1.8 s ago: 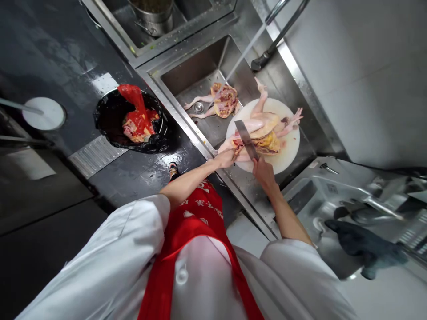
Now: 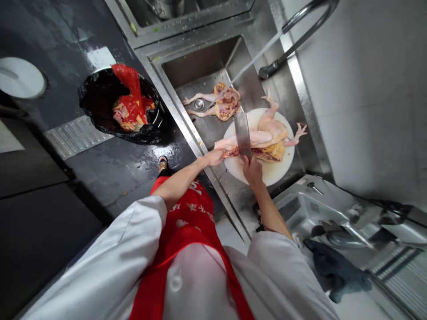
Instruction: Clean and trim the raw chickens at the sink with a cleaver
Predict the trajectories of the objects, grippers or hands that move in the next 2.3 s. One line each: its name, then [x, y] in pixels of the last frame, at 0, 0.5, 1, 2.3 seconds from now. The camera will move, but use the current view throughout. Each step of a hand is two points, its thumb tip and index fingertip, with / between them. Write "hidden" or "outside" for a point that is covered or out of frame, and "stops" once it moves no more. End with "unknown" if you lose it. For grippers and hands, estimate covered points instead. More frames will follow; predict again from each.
steel cleaver: [243, 135] [251, 125] [234, 136] [254, 184]
right hand: [248, 152]/[248, 154] [247, 154]/[248, 155] [244, 154]/[245, 156] [246, 202]/[245, 206]

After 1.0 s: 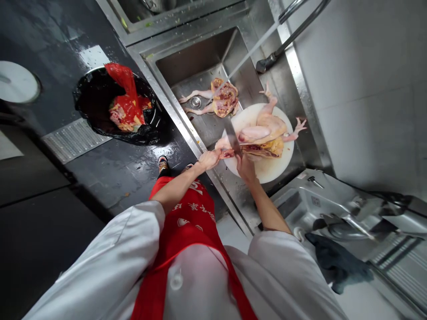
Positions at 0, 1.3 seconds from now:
steel cleaver: [232, 137] [253, 184]
right hand: [243, 155]/[243, 156] [246, 203]/[245, 206]

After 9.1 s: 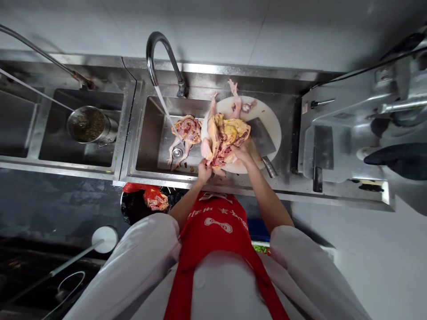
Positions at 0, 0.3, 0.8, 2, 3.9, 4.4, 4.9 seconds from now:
steel cleaver: [262, 140] [263, 136] [264, 138] [229, 162] [206, 162] [205, 166] [203, 164]
left hand: [210, 164]/[212, 161] [223, 164]/[221, 158] [223, 164]/[222, 158] [219, 169]/[219, 168] unknown
right hand: [228, 143]/[236, 134] [252, 159]/[260, 149] [269, 163]/[272, 152] [228, 179]/[227, 179] [229, 161]/[232, 154] [224, 164]/[224, 160] [221, 164]/[221, 159]

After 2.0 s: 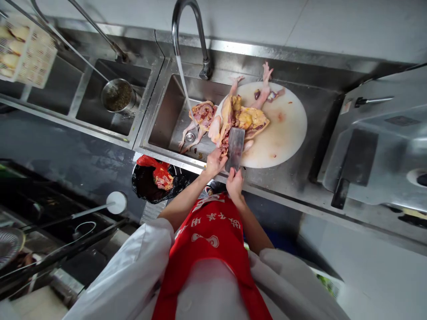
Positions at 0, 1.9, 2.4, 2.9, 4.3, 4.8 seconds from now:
steel cleaver: [236, 148] [211, 143] [209, 148] [208, 147] [231, 152] [205, 136]
large split raw chicken with feet: [239, 121] hidden [232, 125] [231, 125] [227, 132] [225, 130]
right hand: [231, 167]/[230, 168] [235, 145]/[240, 140] [229, 148]/[230, 145] [227, 149]/[227, 144] [246, 167]/[251, 164] [218, 151]/[224, 146]

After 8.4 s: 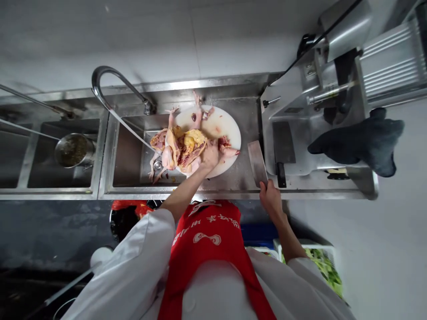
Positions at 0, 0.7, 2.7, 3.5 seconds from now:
steel cleaver: [257, 162] [223, 159] [228, 136] [224, 126]
left hand: [221, 147]/[220, 145] [214, 158]/[215, 158] unknown
right hand: [262, 184]/[264, 185] [238, 175]/[240, 175] [235, 152]/[238, 153] [232, 145]/[233, 142]

